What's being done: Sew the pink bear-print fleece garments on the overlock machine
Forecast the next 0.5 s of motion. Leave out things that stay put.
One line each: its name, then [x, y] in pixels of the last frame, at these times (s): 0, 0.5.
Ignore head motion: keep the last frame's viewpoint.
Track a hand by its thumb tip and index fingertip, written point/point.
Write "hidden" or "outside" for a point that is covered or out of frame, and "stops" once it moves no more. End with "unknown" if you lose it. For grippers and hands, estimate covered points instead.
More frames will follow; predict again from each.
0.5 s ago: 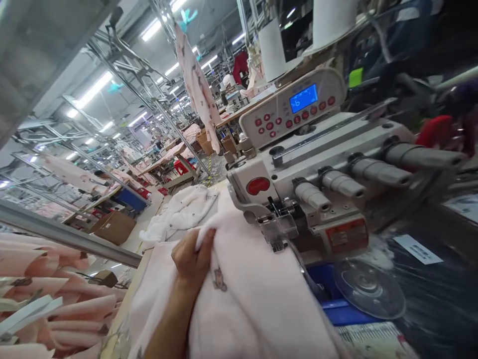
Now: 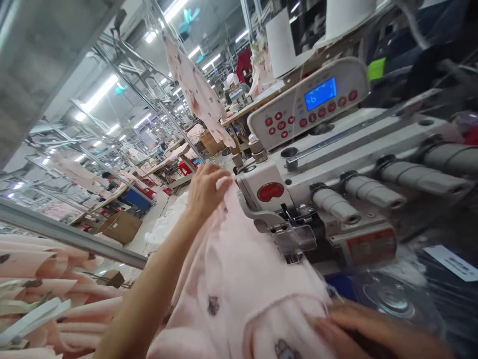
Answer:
left hand: [230, 178]/[228, 179] [150, 306]/[161, 282]

